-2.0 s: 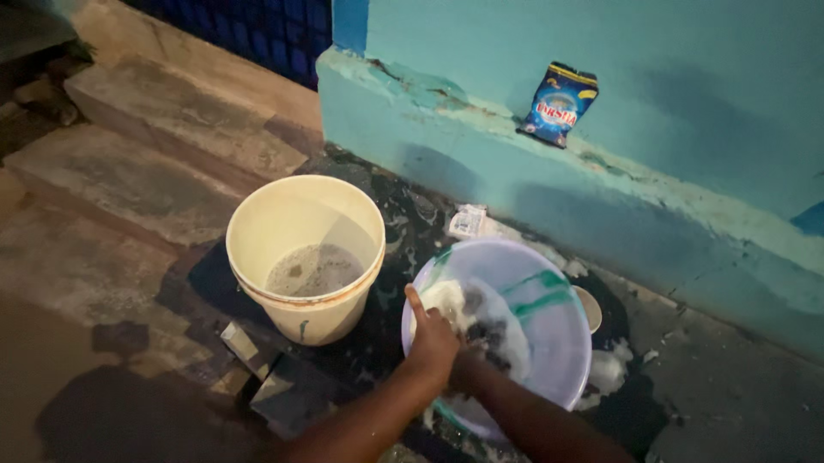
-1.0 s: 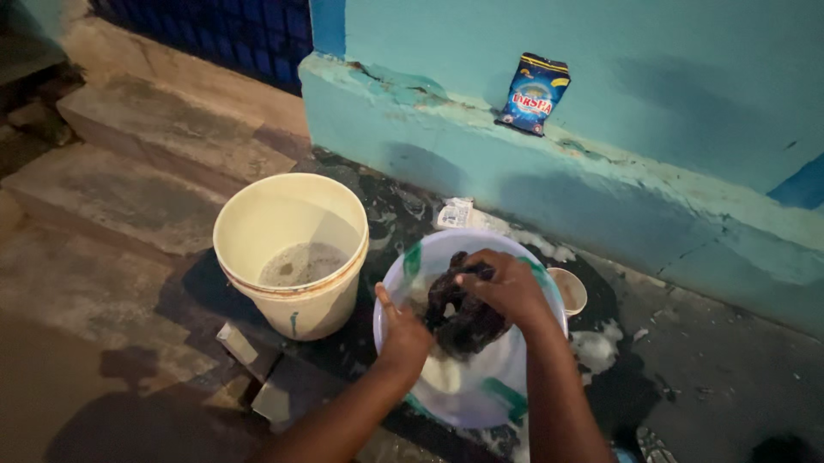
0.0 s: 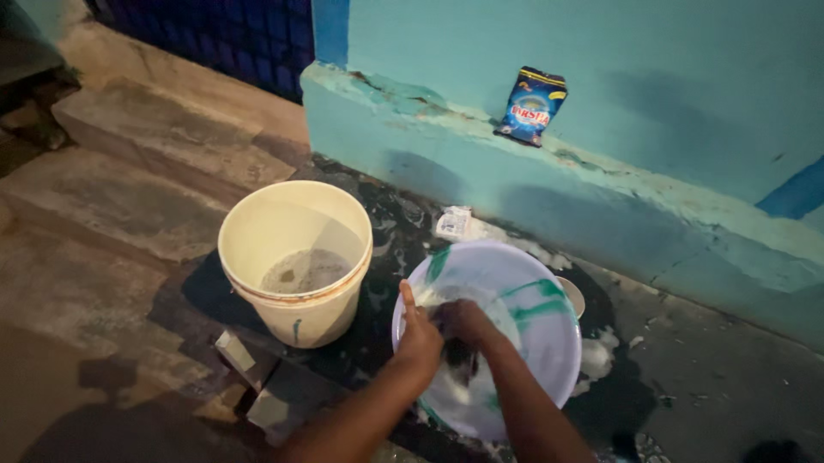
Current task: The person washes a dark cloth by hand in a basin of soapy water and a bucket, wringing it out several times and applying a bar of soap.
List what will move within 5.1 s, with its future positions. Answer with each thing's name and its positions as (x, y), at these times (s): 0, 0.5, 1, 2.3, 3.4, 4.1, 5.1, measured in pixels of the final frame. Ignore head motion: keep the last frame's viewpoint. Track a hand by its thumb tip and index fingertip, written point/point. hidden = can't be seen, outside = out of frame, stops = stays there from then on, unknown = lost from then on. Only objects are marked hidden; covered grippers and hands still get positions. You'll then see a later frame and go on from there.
dark wet cloth: (457, 350) (479, 311) (463, 326) (427, 321) (455, 318) (447, 334) (419, 285)
lavender plastic basin with green streaks: (487, 338) (463, 308) (464, 325) (444, 318) (453, 280) stops
left hand: (424, 349)/(419, 335) (427, 326)/(422, 324) (435, 409)/(435, 397) (437, 397)/(439, 390) (454, 310)/(454, 284) (450, 330)/(466, 319) (432, 259)/(454, 236)
right hand: (439, 330)/(435, 317) (489, 269)/(490, 261) (422, 381)/(421, 371) (427, 327)/(432, 327) (478, 319)/(478, 277) (470, 307)/(478, 279) (492, 314)/(482, 300)

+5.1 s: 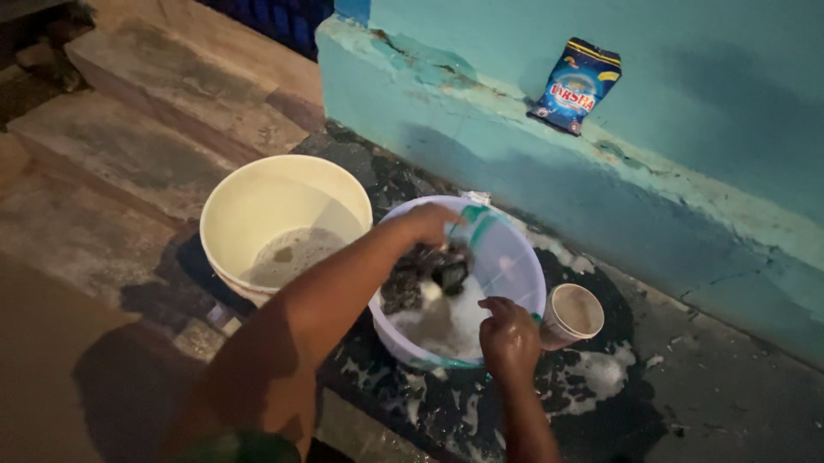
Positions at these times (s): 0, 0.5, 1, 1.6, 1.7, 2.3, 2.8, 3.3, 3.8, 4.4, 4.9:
dark wet cloth: (422, 273) (449, 285) (427, 284) (434, 285) (440, 291) (441, 281) (455, 267) (439, 289) (446, 278) (449, 297) (454, 311)
left hand: (440, 247)/(467, 224) (402, 332)/(420, 325) (438, 262)/(457, 248) (430, 319)/(449, 311) (430, 323)/(452, 314) (464, 259)/(483, 240) (479, 256)/(511, 232) (424, 339)/(450, 333) (452, 266)/(487, 254) (438, 330)/(448, 323) (465, 294)/(466, 295)
right hand: (494, 320)/(485, 303) (491, 317)/(489, 304) (486, 317)/(487, 303) (487, 316)/(494, 288) (489, 314)/(491, 292) (492, 313)/(508, 276) (501, 316)/(511, 276) (498, 318)/(495, 302) (498, 316)/(495, 298) (497, 320)/(493, 306) (503, 319)/(499, 306)

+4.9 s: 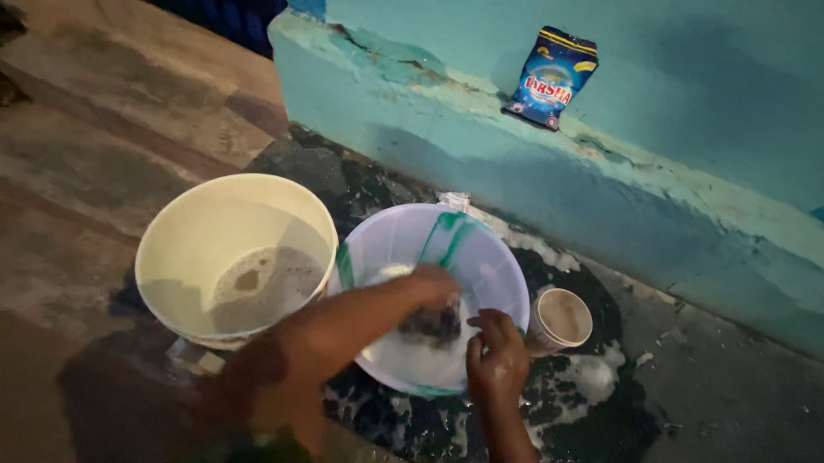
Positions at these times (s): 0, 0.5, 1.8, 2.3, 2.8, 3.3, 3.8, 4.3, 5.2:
dark wet cloth: (434, 319) (467, 257) (470, 268) (466, 267) (473, 266) (472, 276) (472, 248) (457, 221) (351, 209)
left hand: (444, 301)/(446, 301) (474, 220)/(503, 206) (462, 262)/(475, 236) (429, 273)/(457, 246) (433, 278)/(459, 249) (434, 287)/(455, 259) (440, 276)/(449, 236) (446, 210)/(443, 190) (337, 219)/(346, 186)
right hand: (480, 337)/(475, 323) (472, 314)/(499, 281) (501, 229)/(483, 227) (497, 236)/(495, 222) (505, 229)/(501, 218) (497, 241)/(493, 228) (499, 223)/(497, 200) (489, 196)/(487, 174) (368, 182)/(371, 165)

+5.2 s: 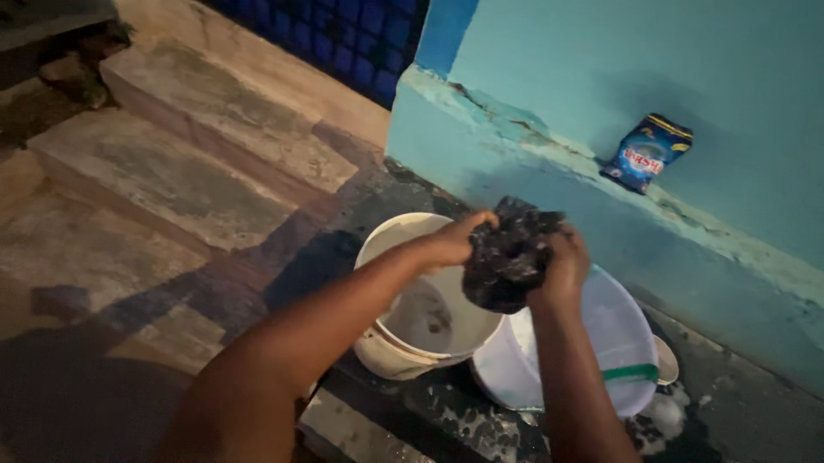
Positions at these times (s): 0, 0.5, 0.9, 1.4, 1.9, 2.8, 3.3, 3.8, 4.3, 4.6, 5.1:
dark wet cloth: (511, 255) (412, 310) (414, 313) (414, 306) (411, 298) (417, 319) (410, 331) (424, 324) (431, 301) (439, 301) (414, 344)
left hand: (484, 261)/(495, 233) (400, 267)/(415, 253) (407, 264)/(426, 247) (402, 273)/(424, 254) (419, 269)/(439, 249) (402, 289)/(412, 256) (401, 279)/(416, 262) (405, 282)/(410, 271) (417, 270)/(434, 256) (427, 250)/(431, 227) (415, 277)/(415, 274)
right hand: (549, 236)/(549, 222) (456, 277)/(458, 282) (461, 281)/(458, 271) (435, 299)/(435, 270) (409, 324)/(410, 292) (420, 339)/(419, 299) (391, 341)/(383, 314) (389, 342)/(381, 318) (453, 282)/(438, 259) (465, 279)/(458, 260) (399, 325)/(398, 321)

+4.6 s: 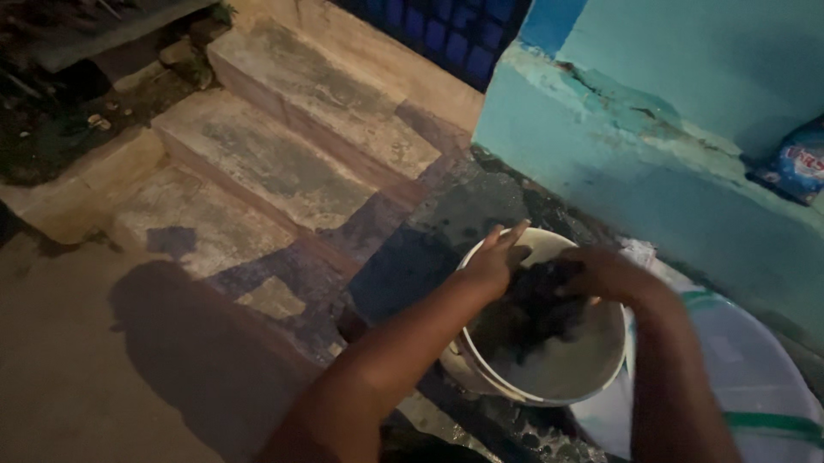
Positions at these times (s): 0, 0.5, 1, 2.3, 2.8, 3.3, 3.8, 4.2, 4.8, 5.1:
dark wet cloth: (533, 309) (495, 346) (501, 324) (491, 348) (554, 275) (498, 326) (503, 327) (505, 316) (510, 314) (503, 307)
left hand: (524, 252)/(529, 226) (506, 279)/(505, 275) (515, 270)/(539, 245) (515, 272)/(515, 273) (518, 266)/(544, 218) (488, 286)/(488, 286) (504, 310)/(502, 310) (494, 318)/(492, 317) (544, 263)/(545, 258) (549, 280)/(552, 272)
right hand: (568, 288)/(558, 265) (480, 324)/(478, 318) (520, 286)/(520, 280) (474, 309)/(472, 283) (565, 266)/(559, 231) (537, 279)/(533, 279) (526, 316)/(522, 313) (532, 316)/(525, 310) (558, 302)/(560, 279) (539, 303)/(543, 290)

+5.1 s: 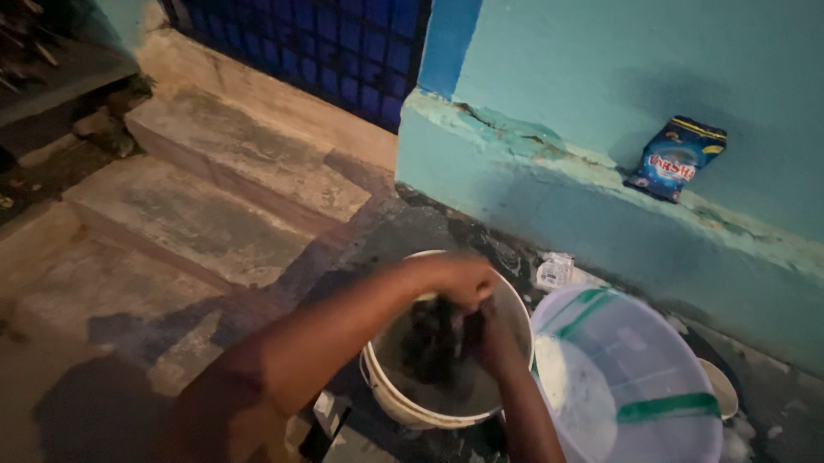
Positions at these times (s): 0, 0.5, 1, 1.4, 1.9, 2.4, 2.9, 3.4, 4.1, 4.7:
dark wet cloth: (435, 337) (432, 361) (442, 344) (477, 295) (436, 353) (448, 358) (484, 292) (469, 316) (446, 345) (434, 358)
left hand: (472, 305)/(475, 296) (425, 358)/(432, 351) (448, 317)/(470, 314) (494, 259)/(522, 252) (425, 370)/(442, 357) (460, 365)/(474, 350) (512, 253)/(523, 209) (516, 293)/(520, 254) (459, 316)/(485, 300) (438, 318)/(438, 316)
right hand: (471, 328)/(474, 315) (471, 337)/(474, 325) (492, 309)/(491, 301) (504, 311)/(505, 311) (493, 316)/(491, 312) (494, 315)/(491, 312) (502, 315)/(513, 281) (504, 292)/(509, 265) (473, 315)/(475, 295) (443, 357)/(438, 343)

